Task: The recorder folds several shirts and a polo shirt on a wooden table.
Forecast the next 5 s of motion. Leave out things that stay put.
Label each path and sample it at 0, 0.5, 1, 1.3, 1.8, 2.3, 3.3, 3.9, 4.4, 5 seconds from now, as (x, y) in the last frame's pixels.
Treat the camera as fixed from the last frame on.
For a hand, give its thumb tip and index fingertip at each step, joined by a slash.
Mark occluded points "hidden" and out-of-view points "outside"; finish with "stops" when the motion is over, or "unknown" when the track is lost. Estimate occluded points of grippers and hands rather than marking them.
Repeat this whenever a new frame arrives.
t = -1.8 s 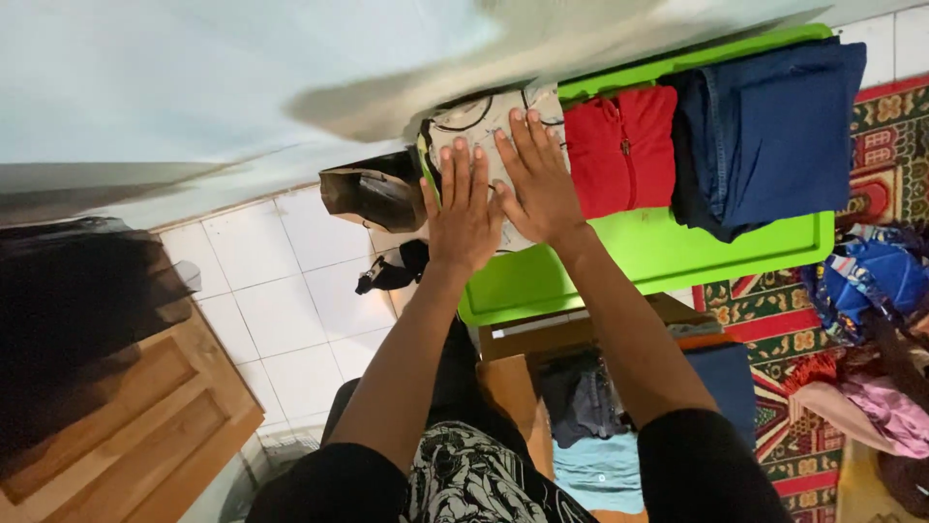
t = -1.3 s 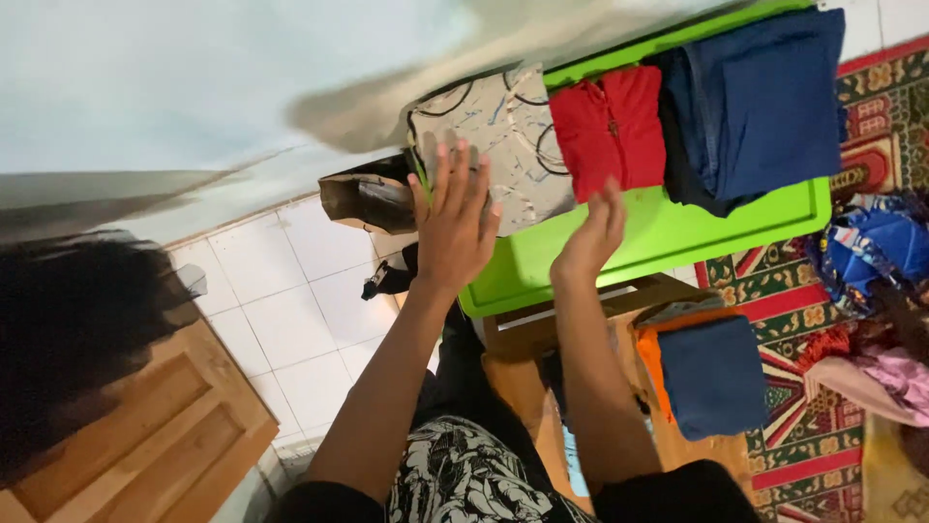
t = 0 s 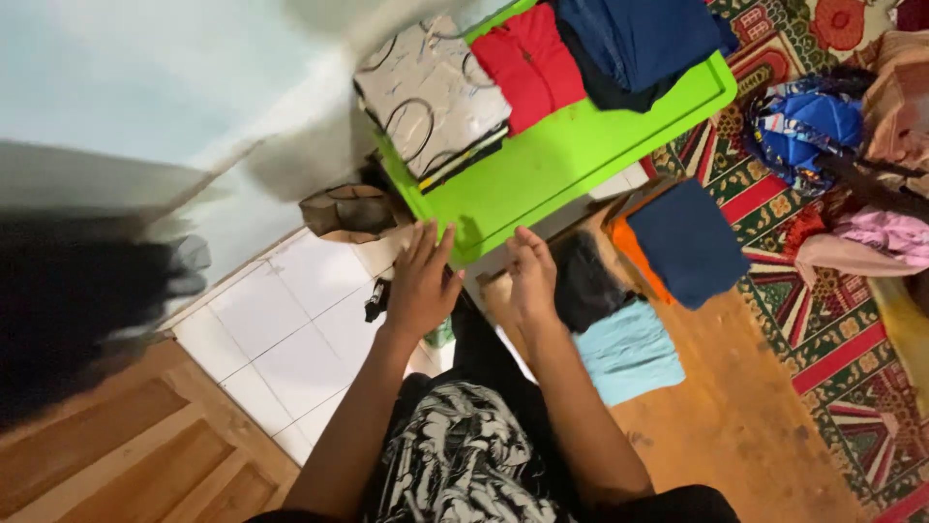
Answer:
left hand: (461, 273)/(449, 225) (503, 314)/(501, 273) (602, 477)/(635, 453) outside outside outside outside outside outside outside
right hand: (516, 245)/(517, 228) (588, 340)/(593, 319) outside outside outside outside outside outside outside outside

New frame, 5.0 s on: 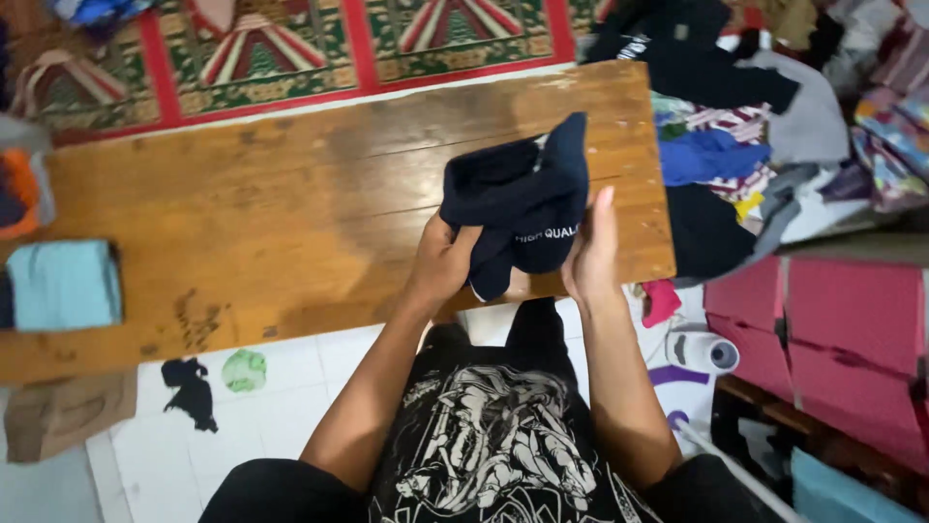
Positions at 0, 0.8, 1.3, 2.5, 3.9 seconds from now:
navy AQUA polo shirt: (515, 200) (325, 311) (324, 322) (259, 256) (286, 216)
left hand: (483, 223)/(491, 209) (307, 326)/(285, 320) (261, 343)/(232, 329) (215, 299)/(218, 302) (326, 320)/(349, 307)
right hand: (597, 189)/(564, 177) (451, 203)/(438, 190) (490, 193)/(484, 190) (273, 115)/(241, 73) (428, 213)/(421, 224)

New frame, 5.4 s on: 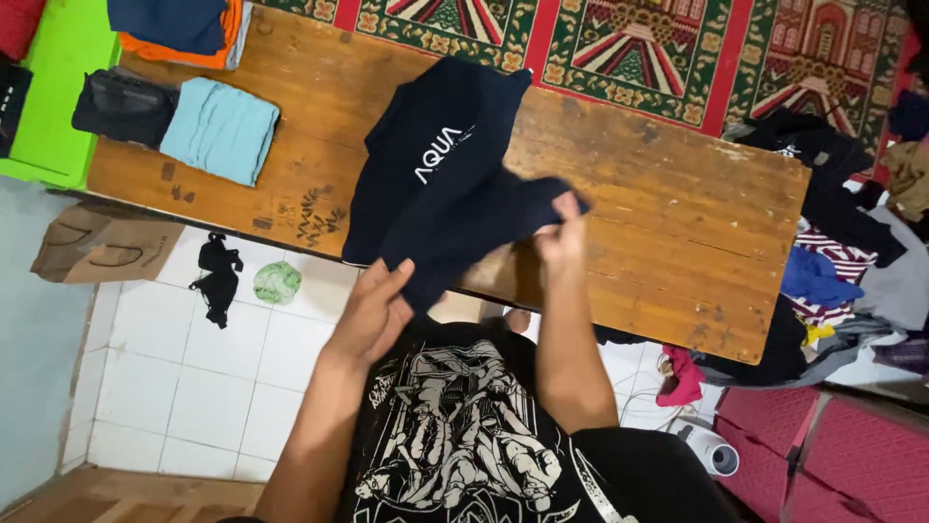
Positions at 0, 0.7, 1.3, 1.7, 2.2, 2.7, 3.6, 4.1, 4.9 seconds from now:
navy AQUA polo shirt: (443, 182) (521, 117) (479, 91) (425, 155) (485, 226) (498, 180) (521, 182) (516, 180) (521, 166)
left hand: (407, 260)/(426, 234) (243, 12)/(265, 28) outside (272, 253)/(281, 223) (582, 378)/(569, 380) (431, 249)/(402, 214) (479, 176)/(463, 144) (472, 179)/(455, 149) (472, 177)/(456, 148)
right hand: (558, 195)/(559, 184) (837, 118)/(853, 68) outside (725, 7)/outside (674, 172)/(671, 163) (590, 269)/(621, 254) (659, 214)/(687, 206) (640, 181)/(650, 182) (637, 165)/(655, 161)

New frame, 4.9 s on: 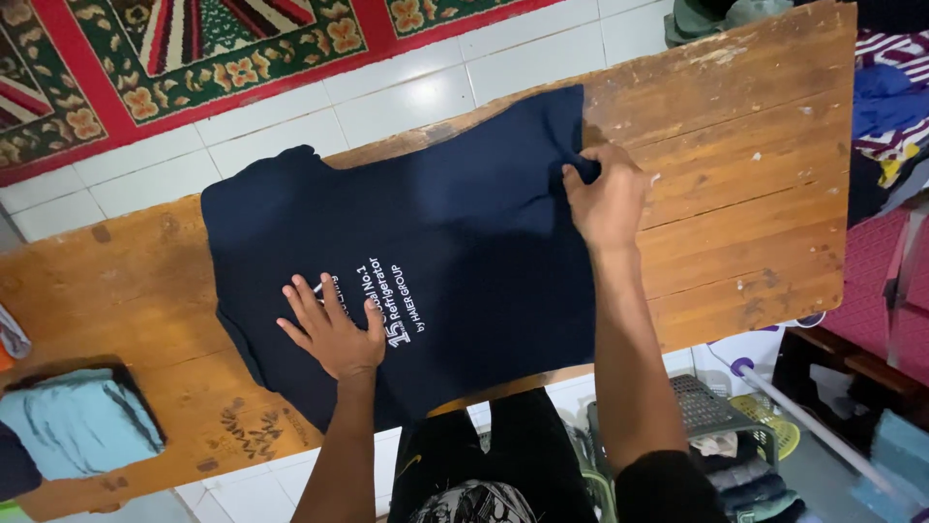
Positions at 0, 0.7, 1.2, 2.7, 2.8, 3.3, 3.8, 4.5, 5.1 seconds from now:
navy AQUA polo shirt: (414, 261) (415, 261) (415, 264) (425, 259) (427, 254) (432, 256) (427, 251) (410, 258) (412, 259)
left hand: (365, 298)/(323, 275) (367, 297)/(324, 274) (368, 300)/(325, 275) (374, 293)/(327, 266) (375, 292)/(330, 265) (371, 292)/(323, 264) (374, 289)/(321, 262) (331, 422)/(289, 417) (353, 415)/(356, 410)
right hand: (563, 170)/(585, 155) (577, 134)/(600, 140) (586, 134)/(604, 101) (602, 146)/(639, 104) (504, 213)/(511, 169) (545, 239)/(565, 197) (600, 288)/(631, 258) (582, 360)/(582, 335) (581, 358)/(577, 347)

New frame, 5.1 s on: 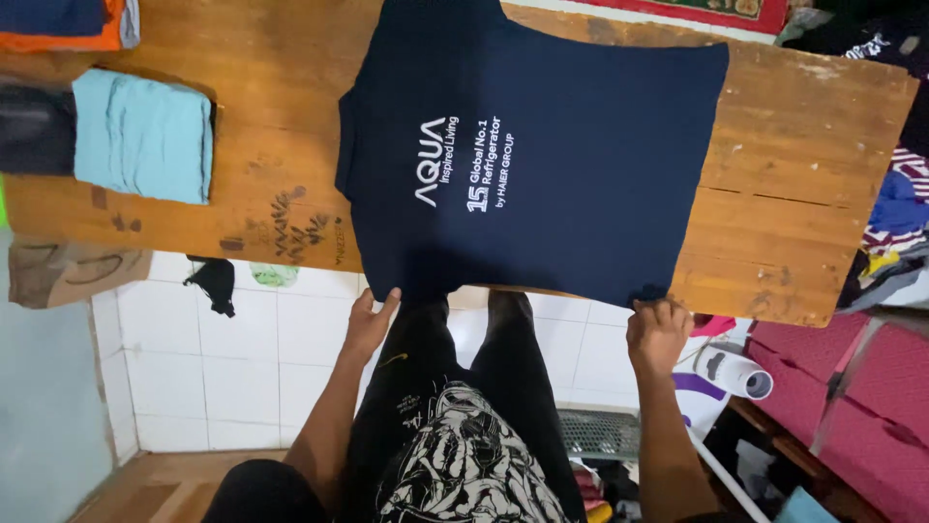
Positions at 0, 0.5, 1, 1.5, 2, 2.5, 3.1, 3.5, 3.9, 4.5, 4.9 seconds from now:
navy AQUA polo shirt: (523, 160) (502, 151) (525, 124) (531, 118) (537, 121) (533, 126) (525, 126) (528, 128) (543, 121) (546, 123) (545, 152)
left hand: (397, 290)/(395, 291) (346, 267)/(324, 264) (381, 123)/(372, 106) (378, 187)/(362, 158) (379, 204)/(357, 186) (366, 202)/(342, 185) (364, 198)/(352, 191) (357, 194)/(352, 196) (458, 193)/(419, 158) (481, 191)/(421, 156) (482, 231)/(427, 192)
right hand: (635, 310)/(636, 298) (661, 272)/(654, 258) (673, 188)/(680, 168) (679, 222)/(711, 188) (607, 217)/(625, 188) (525, 224)/(539, 185) (521, 225)/(537, 188) (523, 225)/(540, 188) (515, 220)/(536, 180) (657, 208)/(690, 178) (649, 236)/(684, 204)

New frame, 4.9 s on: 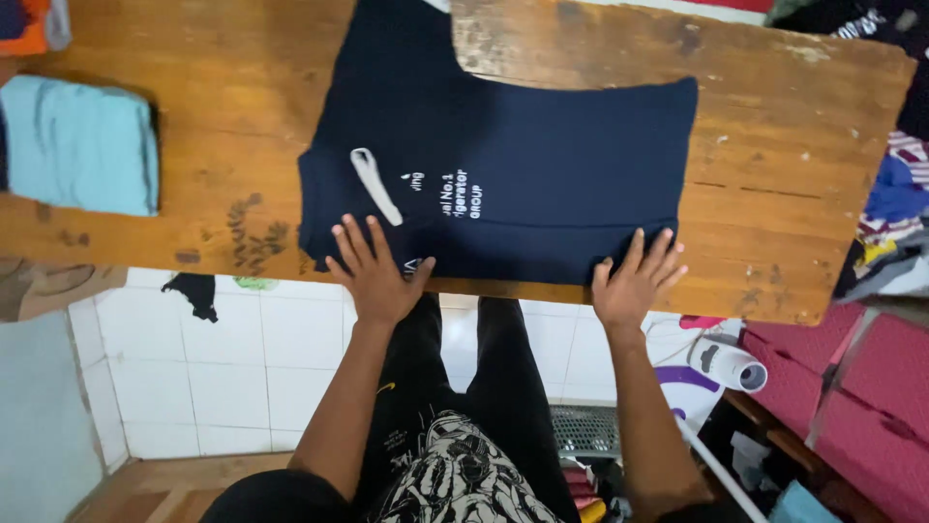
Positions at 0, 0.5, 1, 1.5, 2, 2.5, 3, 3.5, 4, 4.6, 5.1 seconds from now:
navy AQUA polo shirt: (493, 174) (487, 177) (487, 173) (465, 173) (466, 184) (471, 183) (463, 186) (478, 191) (466, 183) stops
left hand: (428, 258)/(367, 220) (354, 187)/(371, 148) (364, 156)/(366, 137) (348, 251)/(342, 241) (353, 251)/(345, 230) (362, 255)/(340, 215) (372, 246)/(358, 214) (403, 255)/(389, 216) (319, 282)/(295, 278) (327, 259)/(333, 256) (326, 263)/(319, 262)
right hand: (604, 260)/(639, 228) (404, 212)/(402, 185) (425, 194)/(431, 173) (405, 251)/(404, 238) (412, 244)/(428, 232) (417, 252)/(419, 230) (405, 253)/(401, 227) (428, 273)/(432, 234) (472, 272)/(475, 236) (414, 262)/(410, 242) (418, 262)/(416, 242)

